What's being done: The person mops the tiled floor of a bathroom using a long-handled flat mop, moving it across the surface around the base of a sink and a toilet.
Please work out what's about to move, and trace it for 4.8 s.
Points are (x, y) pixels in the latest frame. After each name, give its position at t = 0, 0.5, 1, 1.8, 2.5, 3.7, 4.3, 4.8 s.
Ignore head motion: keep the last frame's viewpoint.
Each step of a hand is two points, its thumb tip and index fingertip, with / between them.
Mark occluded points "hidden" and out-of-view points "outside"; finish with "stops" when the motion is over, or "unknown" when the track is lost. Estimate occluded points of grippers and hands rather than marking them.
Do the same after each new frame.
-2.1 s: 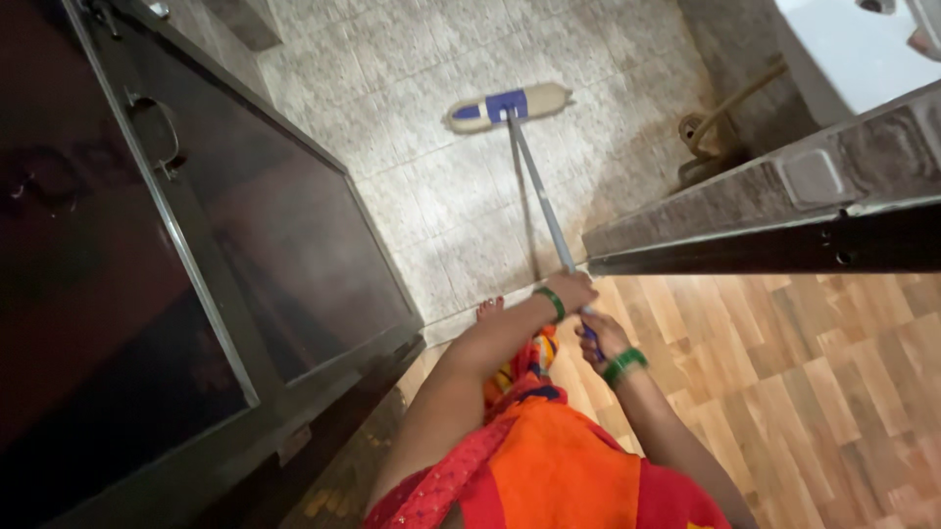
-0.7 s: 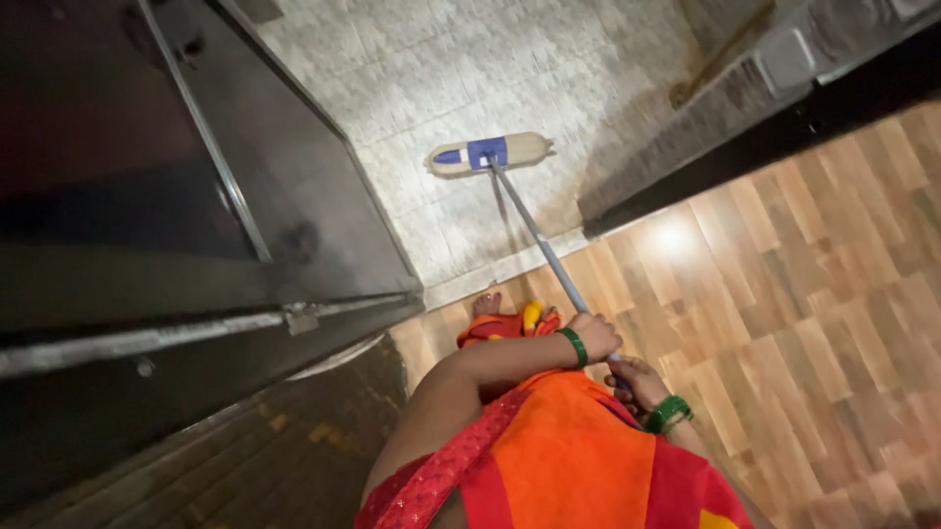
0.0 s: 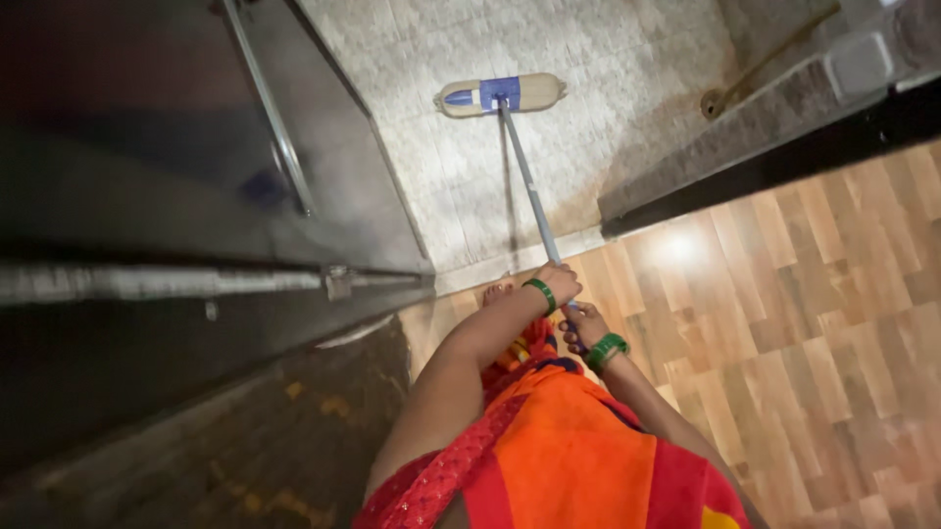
long-handled flat mop with blue and beige head: (531, 187) (557, 274) (524, 236) (505, 216) (569, 285) (560, 160) (564, 81) outside
left hand: (566, 293)/(567, 294) (661, 403)/(654, 391) (600, 348)/(594, 341) (581, 318)/(584, 313) (650, 433)/(649, 423) (614, 267)/(621, 258) (617, 184)/(623, 175) (563, 32)/(572, 26)
right hand: (566, 307)/(569, 308) (686, 407)/(674, 402) (607, 354)/(604, 352) (593, 332)/(592, 334) (673, 448)/(663, 442) (632, 267)/(626, 274) (629, 184)/(627, 189) (570, 41)/(571, 45)

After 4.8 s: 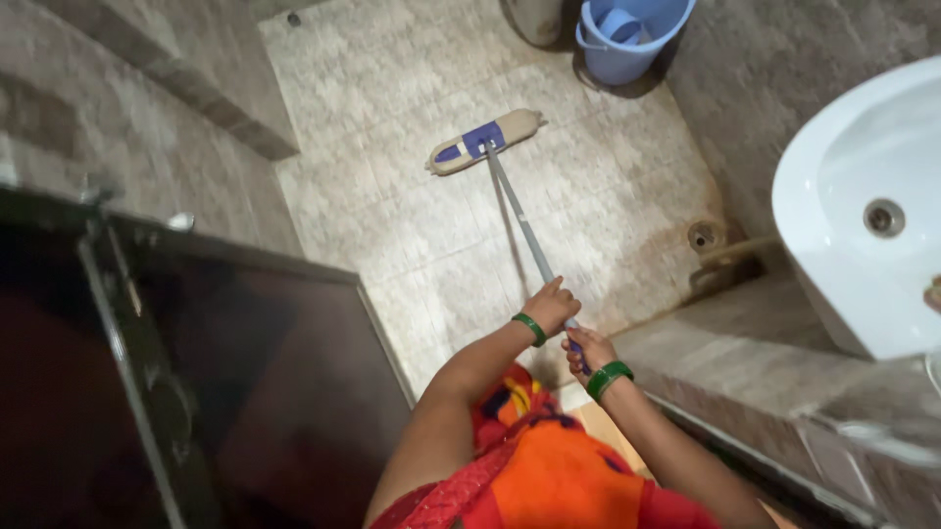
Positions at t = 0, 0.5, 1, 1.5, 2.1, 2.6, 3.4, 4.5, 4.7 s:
long-handled flat mop with blue and beige head: (520, 216) (531, 181) (598, 323) (613, 335) (624, 188) (625, 322) (617, 397) (629, 407) (614, 440)
left hand: (563, 316)/(571, 309) (571, 281)/(578, 273) (617, 451)/(623, 445) (620, 461)/(626, 455) (626, 283)/(634, 280) (620, 450)/(623, 445) outside outside outside
right hand: (572, 330)/(573, 334) (579, 289)/(577, 290) (624, 466)/(619, 464) (623, 478)/(620, 477) (627, 292)/(625, 297) (628, 466)/(621, 465) outside outside outside

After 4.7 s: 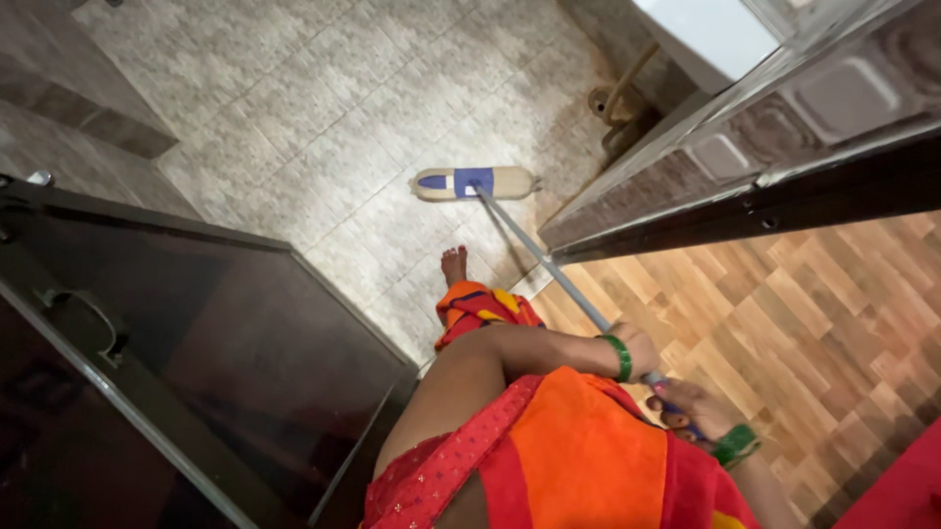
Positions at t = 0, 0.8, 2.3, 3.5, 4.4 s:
long-handled flat mop with blue and beige head: (538, 254) (474, 141) (423, 184) (443, 264) (266, 147)
left hand: (635, 379)/(635, 370) (536, 244)/(535, 244) (514, 269)/(516, 263) (579, 318)/(576, 316) (361, 194)/(356, 185)
right hand: (664, 387)/(659, 393) (541, 256)/(543, 257) (524, 286)/(522, 288) (600, 335)/(587, 320) (371, 224)/(369, 217)

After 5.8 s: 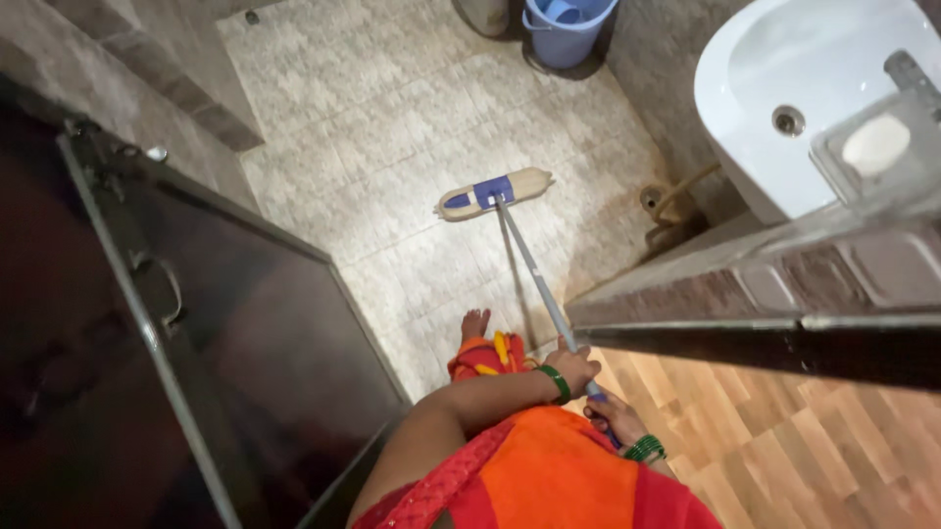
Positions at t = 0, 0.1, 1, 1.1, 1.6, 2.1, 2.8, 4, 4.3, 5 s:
long-handled flat mop with blue and beige head: (534, 270) (528, 246) (519, 168) (528, 197) (571, 311) (551, 251) (541, 216) (557, 246) (524, 183) (560, 304)
left hand: (588, 384)/(589, 371) (574, 360)/(579, 346) (540, 268)/(549, 262) (553, 300)/(562, 291) (633, 448)/(635, 432) (593, 370)/(594, 360) (560, 316)/(565, 311) (602, 377)/(592, 364) (538, 293)/(546, 286) (631, 435)/(626, 419)
right hand: (590, 396)/(584, 390) (579, 375)/(575, 368) (539, 285)/(542, 274) (555, 318)/(555, 309) (657, 463)/(639, 450) (604, 380)/(595, 371) (561, 328)/(561, 320) (602, 390)/(599, 378) (540, 299)/(549, 290) (640, 435)/(632, 421)

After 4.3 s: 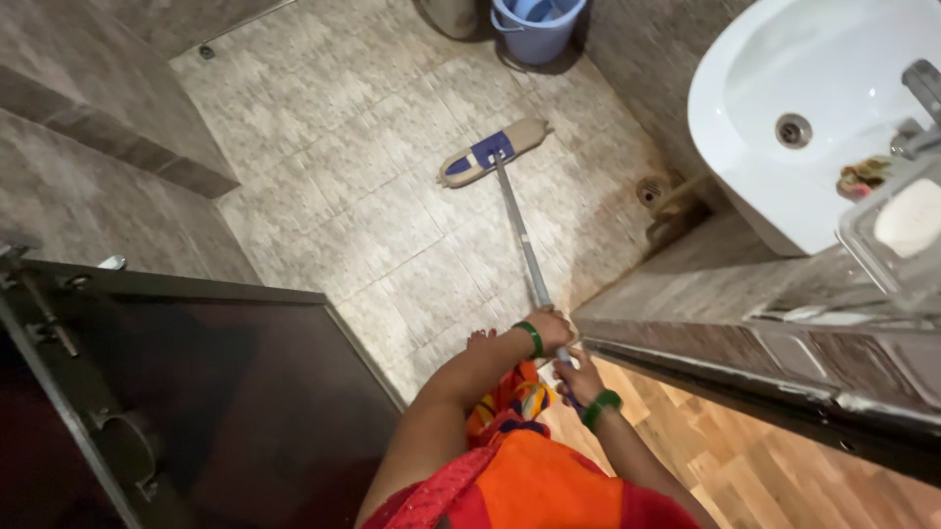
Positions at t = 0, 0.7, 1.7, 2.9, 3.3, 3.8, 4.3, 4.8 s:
long-handled flat mop with blue and beige head: (523, 237) (578, 368) (488, 284) (616, 484) (580, 443) (533, 385) (635, 489) (666, 517)
left hand: (552, 352)/(559, 343) (671, 504)/(663, 484) (565, 385)/(572, 372) outside outside (595, 468)/(597, 454) outside outside
right hand: (556, 364)/(563, 349) (681, 507)/(669, 488) (571, 400)/(565, 391) outside outside (599, 497)/(595, 482) outside outside

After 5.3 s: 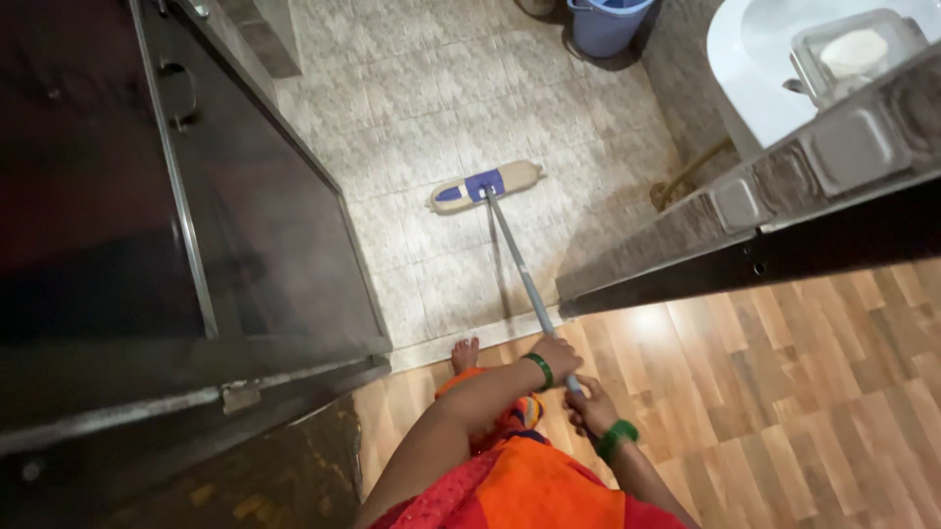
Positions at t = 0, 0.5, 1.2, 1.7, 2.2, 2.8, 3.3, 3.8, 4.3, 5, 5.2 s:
long-handled flat mop with blue and beige head: (522, 269) (496, 272) (534, 370) (494, 261) (454, 234) (509, 368) (462, 267) (408, 186) (489, 258) (545, 252) (532, 203)
left hand: (568, 378)/(569, 371) (532, 370)/(535, 370) (627, 526)/(629, 514) (552, 365)/(553, 358) (503, 322)/(508, 316) (621, 485)/(622, 480) (538, 370)/(538, 361) (466, 258)/(470, 253) (568, 350)/(569, 342) (592, 350)/(598, 339) (578, 298)/(581, 289)
right hand: (569, 395)/(572, 379) (530, 393)/(537, 374) (657, 528)/(645, 509) (561, 377)/(557, 368) (504, 334)/(507, 325) (648, 489)/(632, 476) (548, 379)/(539, 365) (470, 265)/(471, 267) (584, 360)/(576, 361) (606, 351)/(608, 359) (590, 296)/(589, 300)

